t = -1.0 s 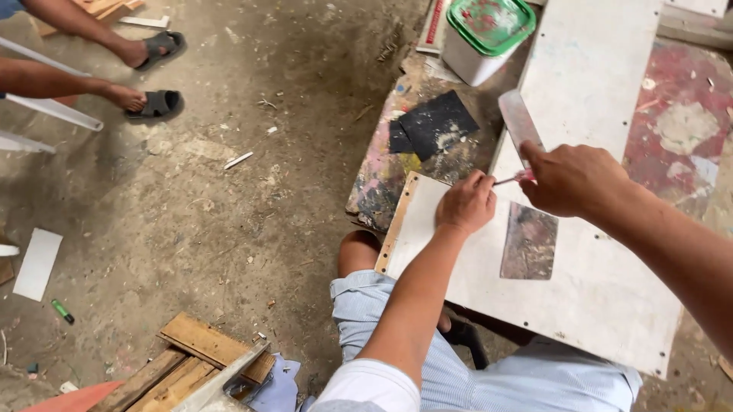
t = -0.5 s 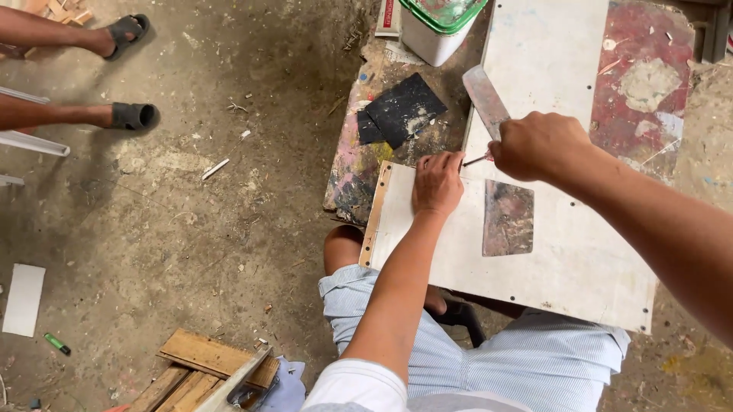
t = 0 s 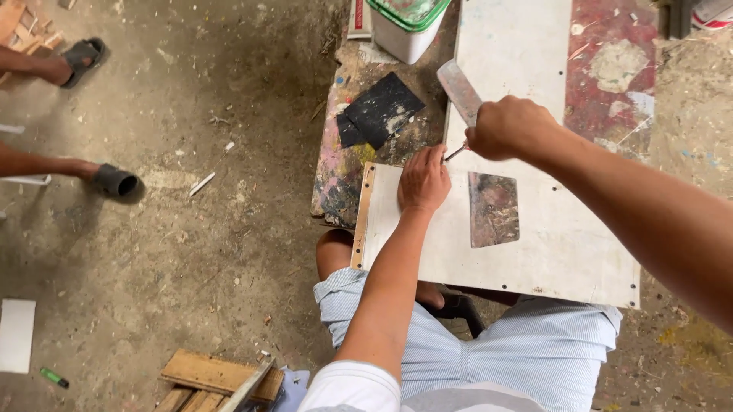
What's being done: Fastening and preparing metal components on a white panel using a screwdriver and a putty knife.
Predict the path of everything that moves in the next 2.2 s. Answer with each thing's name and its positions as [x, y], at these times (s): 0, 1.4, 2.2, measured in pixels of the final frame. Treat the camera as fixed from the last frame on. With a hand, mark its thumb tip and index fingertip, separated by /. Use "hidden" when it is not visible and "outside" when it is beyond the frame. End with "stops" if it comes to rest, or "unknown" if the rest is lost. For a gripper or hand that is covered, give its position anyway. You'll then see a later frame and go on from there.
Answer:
right hand: [472, 130]/[493, 130] [462, 139]/[486, 146] [462, 121]/[491, 130]

